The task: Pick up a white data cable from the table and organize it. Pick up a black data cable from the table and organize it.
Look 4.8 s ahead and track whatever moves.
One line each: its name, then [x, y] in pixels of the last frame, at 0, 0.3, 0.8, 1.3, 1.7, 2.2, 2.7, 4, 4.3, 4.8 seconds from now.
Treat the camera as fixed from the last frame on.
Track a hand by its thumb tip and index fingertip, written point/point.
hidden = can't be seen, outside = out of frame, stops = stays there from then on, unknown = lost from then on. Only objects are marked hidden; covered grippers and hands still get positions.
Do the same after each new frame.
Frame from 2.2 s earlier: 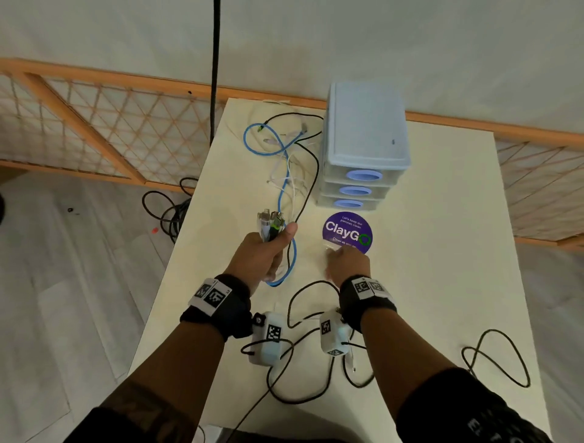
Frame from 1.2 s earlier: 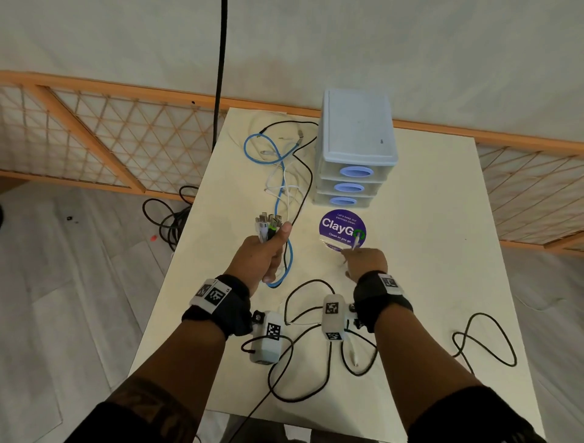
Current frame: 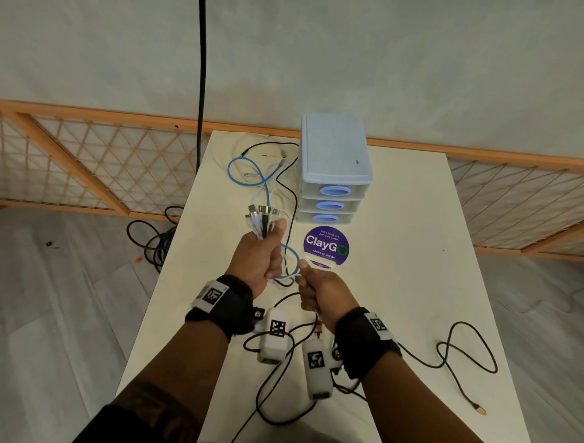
bundle of blue, white and black cables: [264, 224] [278, 239] [251, 231] [265, 233] [266, 230] [265, 222] [259, 226] [264, 219] [264, 213] [260, 215]
white data cable: [299, 271] [311, 260] [272, 214] [280, 156] [284, 199] [303, 235] [300, 243] hidden hidden hidden
black data cable with yellow plugs: [349, 391] [349, 391] [349, 391] [349, 391] [349, 391] [318, 378] [340, 350] [326, 336] [327, 317] [312, 297]
left hand: [283, 223]/[272, 243] [296, 247]/[278, 271] [266, 228]/[285, 246] [280, 232]/[288, 260] [280, 227]/[292, 254] [281, 218]/[295, 245] [275, 221]/[290, 246] [281, 211]/[292, 242] [285, 215]/[271, 235] [279, 214]/[290, 225]
right hand: [301, 260]/[303, 283] [312, 239]/[303, 251] [288, 211]/[278, 215] [285, 180]/[283, 165] [302, 199]/[291, 196] [312, 347]/[324, 343] [336, 321]/[343, 327] [292, 262]/[294, 287] [325, 256]/[326, 274] [308, 243]/[301, 256]

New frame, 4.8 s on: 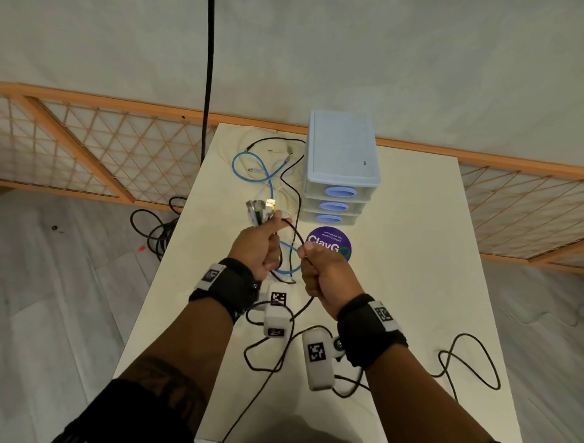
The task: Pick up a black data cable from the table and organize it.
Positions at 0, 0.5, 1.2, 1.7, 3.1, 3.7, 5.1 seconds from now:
bundle of blue, white and black cables: [262, 214] [254, 209] [279, 230] [276, 228] [245, 209] [271, 223] [267, 222]
black data cable with yellow plugs: [310, 301] [316, 312] [302, 326] [326, 323] [287, 248] stops
left hand: [281, 214]/[292, 225] [278, 217]/[282, 215] [299, 241]/[298, 254] [291, 236]/[289, 249] [266, 208]/[266, 222] [288, 225]/[281, 242] [283, 233]/[280, 242]
right hand: [309, 245]/[301, 258] [298, 237]/[290, 257] [297, 252]/[285, 274] [297, 254]/[290, 277] [294, 248]/[289, 269] [296, 243]/[291, 265] [294, 248]/[280, 268]

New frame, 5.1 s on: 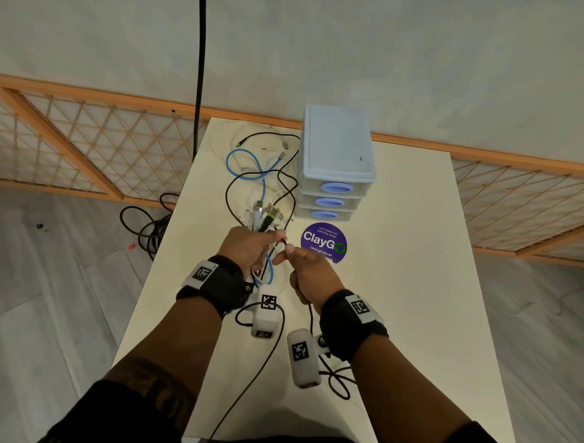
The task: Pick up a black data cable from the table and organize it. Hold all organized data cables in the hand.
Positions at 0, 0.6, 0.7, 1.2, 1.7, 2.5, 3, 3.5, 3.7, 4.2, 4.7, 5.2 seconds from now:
bundle of blue, white and black cables: [263, 219] [241, 206] [216, 199] [272, 223] [271, 225] [269, 212] [245, 204] [232, 214] [230, 203] [247, 199] [244, 206] [251, 202]
black data cable with yellow plugs: [285, 243] [272, 240] [248, 225] [220, 182] [207, 196] [202, 201] [198, 200] [205, 174] [206, 177] [209, 178] [199, 178] [199, 182]
left hand: [280, 230]/[276, 239] [263, 212]/[255, 223] [241, 201]/[233, 214] [288, 235]/[278, 245] [287, 234]/[282, 247] [286, 218]/[286, 230] [257, 204]/[252, 222] [246, 210]/[250, 236] [242, 197]/[247, 222] [261, 191]/[262, 225] [260, 197]/[246, 236] [266, 174]/[271, 197]
right hand: [291, 245]/[277, 265] [293, 253]/[285, 272] [293, 260]/[286, 281] [295, 249]/[286, 266] [296, 249]/[289, 265] [299, 248]/[290, 262] [289, 266]/[278, 276] [283, 198]/[288, 183] [283, 261]/[271, 278] [278, 243]/[251, 278] [277, 256]/[287, 235] [259, 241]/[262, 244]

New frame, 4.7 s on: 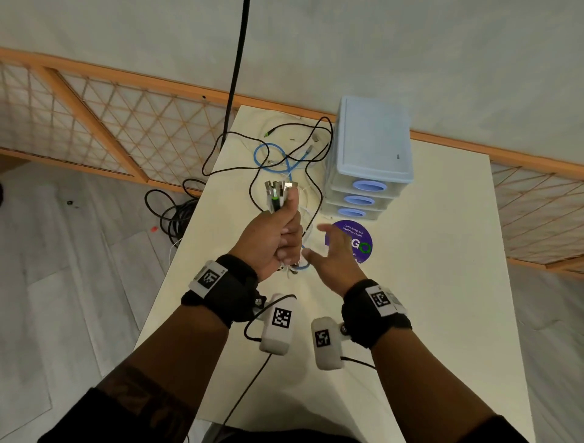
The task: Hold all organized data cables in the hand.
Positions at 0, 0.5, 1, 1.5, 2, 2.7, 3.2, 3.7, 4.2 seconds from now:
bundle of blue, white and black cables: [278, 199] [285, 196] [283, 173] [303, 172] [296, 239] [293, 211] [314, 203] [362, 205] [326, 175]
black data cable with yellow plugs: [235, 168] [235, 172] [216, 172] [219, 176] [212, 189] [197, 199] [327, 328] [296, 349] [261, 373]
left hand: [296, 191]/[278, 230] [303, 168]/[306, 191] [317, 126]/[298, 156] [341, 143]/[321, 174] [319, 210]/[284, 232] [307, 183]/[304, 213] [336, 183]/[350, 193] [386, 194]/[388, 210] [358, 157]/[347, 179]
right hand: [304, 252]/[315, 231] [290, 236]/[292, 239] [289, 254]/[301, 274] [284, 232]/[293, 204] [311, 252]/[323, 270] [328, 206]/[313, 235] [338, 208]/[329, 253] [373, 219]/[380, 259] [329, 279]/[344, 300]

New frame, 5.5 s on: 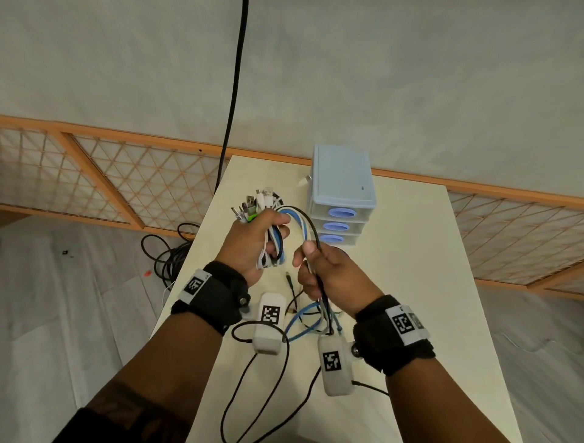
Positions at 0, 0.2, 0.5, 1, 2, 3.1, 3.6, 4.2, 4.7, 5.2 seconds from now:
bundle of blue, white and black cables: [274, 233] [283, 238] [293, 240] [294, 232] [272, 204] [276, 202] [262, 191] [292, 246] [293, 248] [299, 246]
black data cable with yellow plugs: [228, 406] [230, 418] [228, 403] [239, 419] [312, 303] [308, 304] [255, 372] [294, 357] [295, 340] [328, 298]
left hand: [282, 218]/[285, 222] [295, 225]/[306, 237] [313, 233]/[315, 230] [312, 221]/[314, 229] [283, 188]/[283, 193] [287, 187]/[286, 195] [277, 172]/[274, 178] [308, 222]/[306, 237] [307, 248]/[312, 249] [318, 244]/[324, 218]
right hand: [304, 239]/[297, 265] [314, 226]/[301, 250] [315, 229]/[297, 240] [303, 239]/[294, 225] [310, 254]/[310, 280] [311, 216]/[297, 216] [288, 253]/[305, 275] [304, 211]/[317, 239] [308, 209]/[309, 242] [326, 200]/[310, 200]

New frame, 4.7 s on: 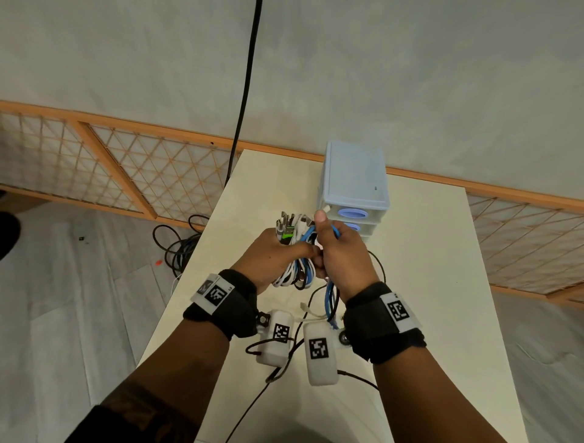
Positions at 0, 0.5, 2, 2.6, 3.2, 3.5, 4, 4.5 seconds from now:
bundle of blue, white and black cables: [299, 250] [305, 249] [276, 206] [267, 198] [288, 263] [288, 246] [277, 232] [299, 239]
black data cable with yellow plugs: [297, 345] [333, 305] [373, 255] [348, 239] [340, 299] [317, 294] [321, 223] [319, 218]
left hand: [314, 250]/[320, 251] [325, 248]/[333, 220] [290, 201]/[288, 206] [274, 199]/[273, 202] [312, 261]/[319, 251] [307, 246]/[303, 246] [293, 223]/[292, 227] [317, 237]/[322, 228]
right hand: [317, 210]/[316, 244] [335, 202]/[319, 201] [307, 265]/[307, 267] [307, 281]/[303, 293] [307, 236]/[322, 269] [323, 219]/[318, 247] [332, 228]/[314, 229] [320, 232]/[322, 230]

